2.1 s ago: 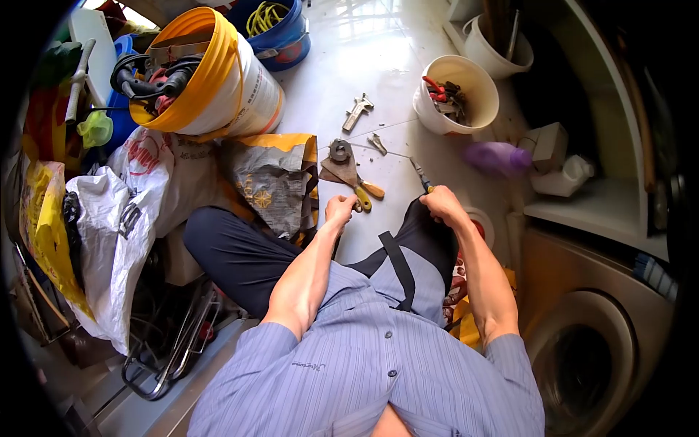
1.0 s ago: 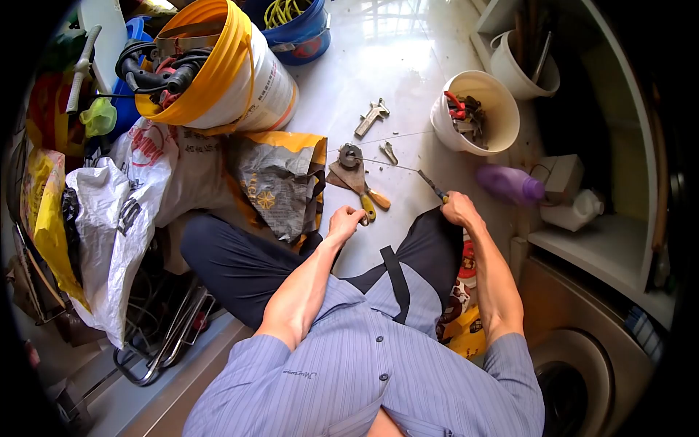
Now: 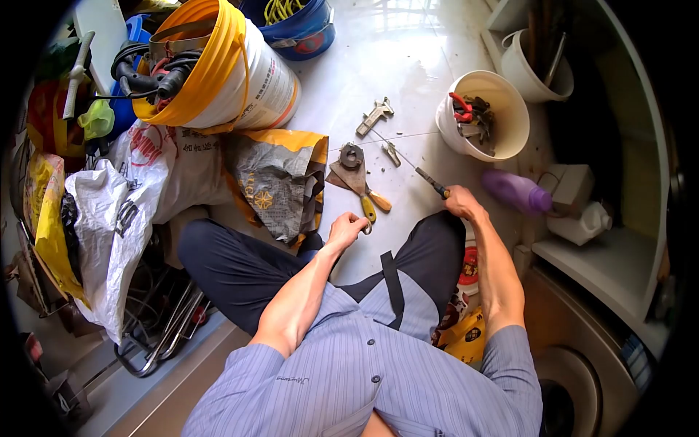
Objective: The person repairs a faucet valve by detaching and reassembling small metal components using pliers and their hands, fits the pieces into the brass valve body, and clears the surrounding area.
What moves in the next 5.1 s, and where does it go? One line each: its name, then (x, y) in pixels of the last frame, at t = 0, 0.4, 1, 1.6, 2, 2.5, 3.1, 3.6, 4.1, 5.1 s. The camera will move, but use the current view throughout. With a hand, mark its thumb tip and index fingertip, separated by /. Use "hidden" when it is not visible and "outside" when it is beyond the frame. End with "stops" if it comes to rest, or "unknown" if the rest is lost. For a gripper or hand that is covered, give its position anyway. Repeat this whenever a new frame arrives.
black-handled pliers: (435, 185) (433, 187) (430, 188) (424, 175) (417, 177) (418, 178) (440, 175) (442, 181) stops
thin metal rod: (388, 143) (379, 146) (375, 176) (370, 159) (363, 157) (369, 156) (359, 158) stops
brass valve body with long metal tube: (356, 233) (359, 232) (360, 235) (363, 237) (363, 237) (364, 237) (357, 237) (388, 215) (418, 283) (415, 228)
left hand: (367, 221)/(359, 226) (367, 222)/(359, 227) (369, 224)/(361, 228) (371, 227)/(363, 231) (371, 228)/(363, 232) (371, 227)/(363, 232) (368, 210)/(367, 218) (390, 228)/(393, 210) (407, 296)/(417, 283) (383, 209)/(389, 210)
right hand: (449, 202)/(448, 198) (449, 201)/(445, 196) (448, 200)/(443, 193) (435, 189)/(436, 185) (424, 190)/(432, 188) (426, 194)/(434, 199) (449, 195)/(454, 181) (438, 197)/(443, 181) (407, 241)/(411, 223) (443, 242)/(440, 234)

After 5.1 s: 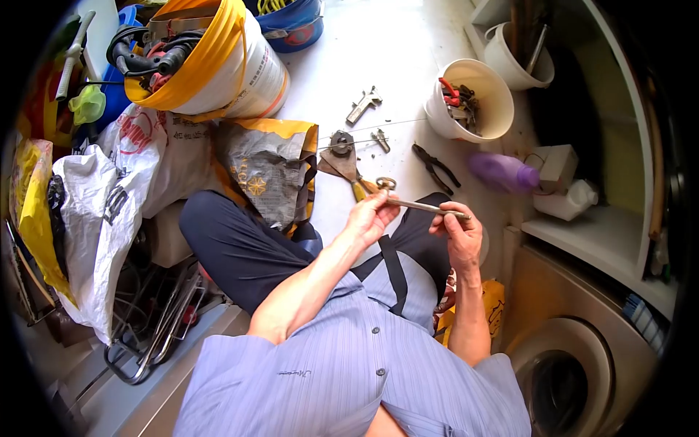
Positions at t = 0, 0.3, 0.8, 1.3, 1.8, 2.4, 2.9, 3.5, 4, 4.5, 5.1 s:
thin metal rod: (349, 143) (349, 143) (349, 143) (349, 143) (349, 143) (349, 143) (351, 142) (355, 139) (426, 210) (430, 251) (402, 230)
brass valve body with long metal tube: (413, 204) (407, 185) (413, 176) (399, 200) (414, 197) (420, 193) (373, 213) (375, 192) (378, 193) stops
left hand: (379, 189)/(385, 190) (372, 207)/(371, 211) (383, 214)/(380, 213) (365, 189)/(372, 190) (394, 203)/(398, 177) (412, 207)/(411, 176) (360, 205)/(355, 203) (357, 190)/(353, 183) (400, 206)/(405, 197) (408, 244)/(410, 244) (392, 233)/(403, 232)
right hand: (444, 213)/(440, 206) (410, 193)/(413, 189) (419, 181)/(419, 177) (438, 195)/(430, 196) (448, 195)/(445, 199) (430, 190)/(424, 194) (385, 148)/(386, 143) (380, 148)/(381, 148) (437, 216)/(444, 210) (443, 264)/(447, 257) (410, 230)/(411, 225)

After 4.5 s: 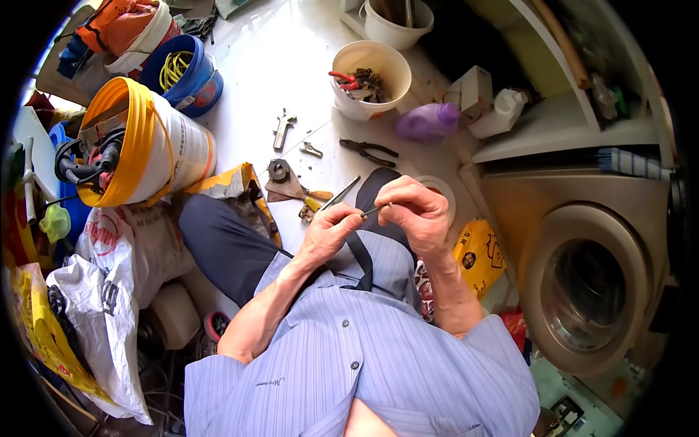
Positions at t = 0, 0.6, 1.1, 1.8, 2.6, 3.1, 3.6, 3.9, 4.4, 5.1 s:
thin metal rod: (372, 211) (329, 201) (324, 198) (324, 185) (339, 168) (371, 160) (332, 166) (314, 171) (295, 185) (300, 195)
left hand: (358, 219)/(362, 219) (341, 217)/(351, 212) (338, 217)/(344, 211) (332, 213)/(335, 216) (323, 206)/(333, 197) (305, 196)/(312, 195) (313, 180)/(316, 171) (299, 174)/(308, 166) (291, 174)/(285, 161) (293, 175)/(290, 168)
right hand: (383, 213)/(381, 204) (344, 202)/(343, 197) (339, 195)/(341, 191) (350, 174)/(351, 176) (410, 149)/(409, 153) (422, 157)/(421, 161) (400, 176)/(398, 178) (383, 185)/(381, 192) (374, 210)/(380, 228) (370, 224)/(375, 242)

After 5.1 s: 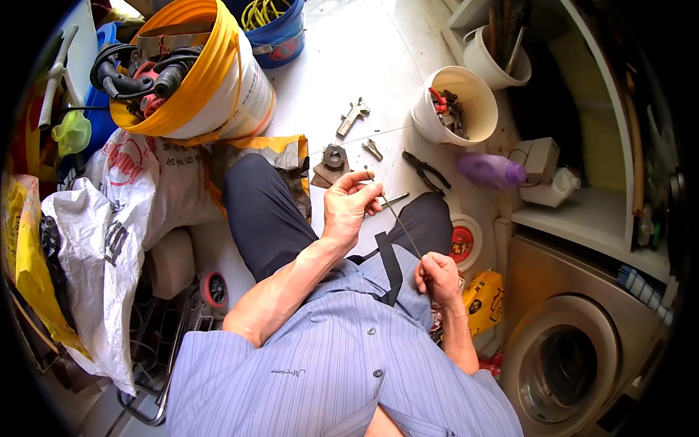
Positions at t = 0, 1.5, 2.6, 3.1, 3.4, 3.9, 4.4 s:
thin metal rod: (399, 221) (409, 224) (403, 220) (399, 222) (393, 203) (379, 169) (365, 148)
left hand: (377, 185)/(373, 174) (381, 195)/(390, 190) (347, 188)/(352, 189) (350, 197)/(353, 203) (342, 197)/(346, 201) (342, 195)/(337, 189) (339, 188)/(339, 173)
right hand: (425, 255)/(422, 273) (420, 246)/(420, 245) (433, 239)/(433, 237) (387, 217)/(382, 214) (360, 201)/(357, 200) (354, 165)/(353, 165) (348, 148)/(348, 147)

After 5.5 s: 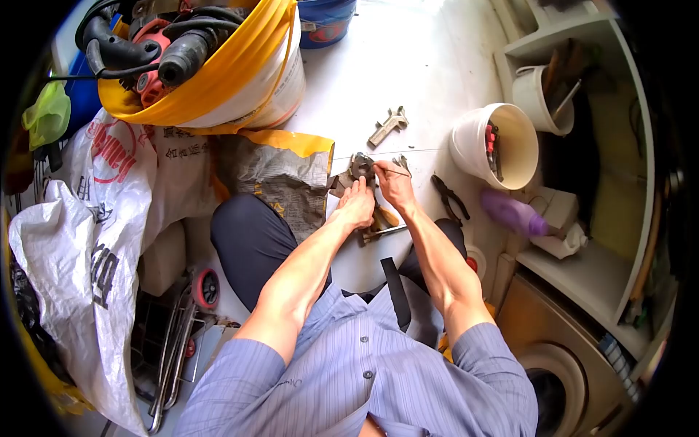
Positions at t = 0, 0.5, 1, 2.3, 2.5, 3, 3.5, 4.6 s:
thin metal rod: (387, 167) (484, 212) (505, 298) (489, 304) (487, 298) (466, 272) (430, 264) (384, 257)
left hand: (368, 219)/(364, 189) (389, 197)/(388, 187) (484, 286)/(486, 277) (490, 296)/(493, 288) (488, 291)/(491, 284) (415, 256)/(409, 267) (401, 256)/(396, 266) (388, 255)/(388, 258)
right hand: (376, 167)/(377, 167) (476, 199)/(463, 195) (503, 288)/(493, 285) (498, 301)/(488, 297) (496, 293)/(484, 290) (490, 275)/(480, 271) (445, 271)/(443, 267) (423, 204)/(417, 204)

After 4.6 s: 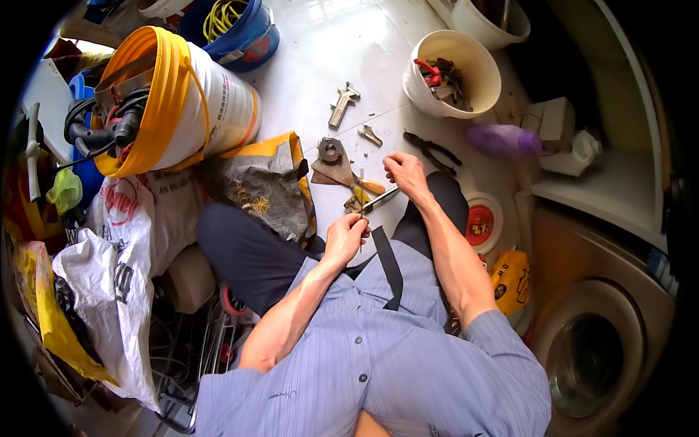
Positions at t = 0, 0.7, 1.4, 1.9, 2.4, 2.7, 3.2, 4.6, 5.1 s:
thin metal rod: (362, 224) (355, 200) (426, 163) (416, 200) (413, 210) (411, 208) (416, 227) (427, 245) (431, 244)
left hand: (363, 220)/(367, 224) (366, 207)/(370, 210) (439, 195)/(438, 198) (440, 232)/(444, 233) (436, 244)/(439, 240) (433, 238)/(431, 239) (427, 237)/(433, 250) (424, 244)/(424, 243) (417, 242)/(423, 236)
right hand: (387, 161)/(384, 164) (371, 115)/(373, 112) (448, 198)/(456, 180) (450, 237)/(473, 218) (447, 241)/(468, 221) (441, 244)/(456, 226) (437, 249)/(439, 241) (438, 252)/(445, 244) (446, 253)/(453, 245)

